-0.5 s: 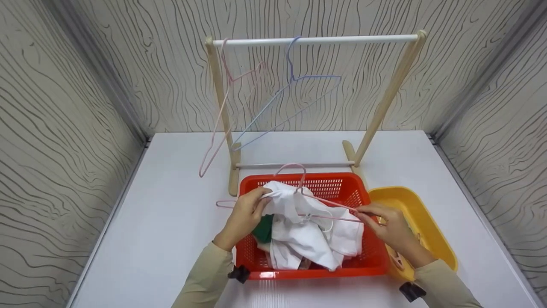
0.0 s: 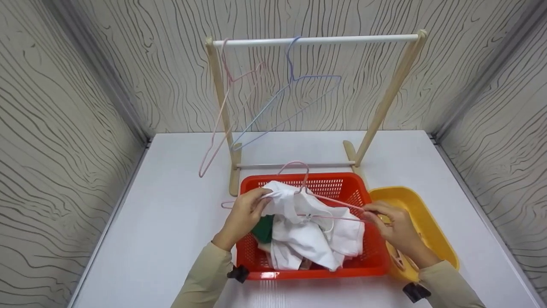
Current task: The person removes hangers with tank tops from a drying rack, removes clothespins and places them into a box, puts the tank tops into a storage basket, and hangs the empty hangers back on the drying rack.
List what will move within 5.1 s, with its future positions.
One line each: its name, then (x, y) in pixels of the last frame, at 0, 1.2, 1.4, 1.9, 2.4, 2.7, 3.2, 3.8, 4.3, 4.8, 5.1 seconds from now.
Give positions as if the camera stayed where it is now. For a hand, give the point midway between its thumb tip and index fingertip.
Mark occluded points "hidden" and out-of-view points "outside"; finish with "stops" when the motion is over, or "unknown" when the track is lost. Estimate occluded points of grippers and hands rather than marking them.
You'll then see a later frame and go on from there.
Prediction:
pink wire hanger: (303, 204) (336, 197) (343, 197) (355, 195) (367, 186) (375, 173) (379, 159) (377, 142) (379, 129) (389, 112) (396, 102)
left hand: (281, 204) (269, 199) (265, 198) (257, 196) (259, 199) (264, 207) (276, 241) (277, 241) (278, 231) stops
right hand: (368, 221) (408, 218) (413, 218) (427, 216) (438, 211) (445, 208) (444, 200) (437, 184) (443, 170) (454, 156) (458, 146)

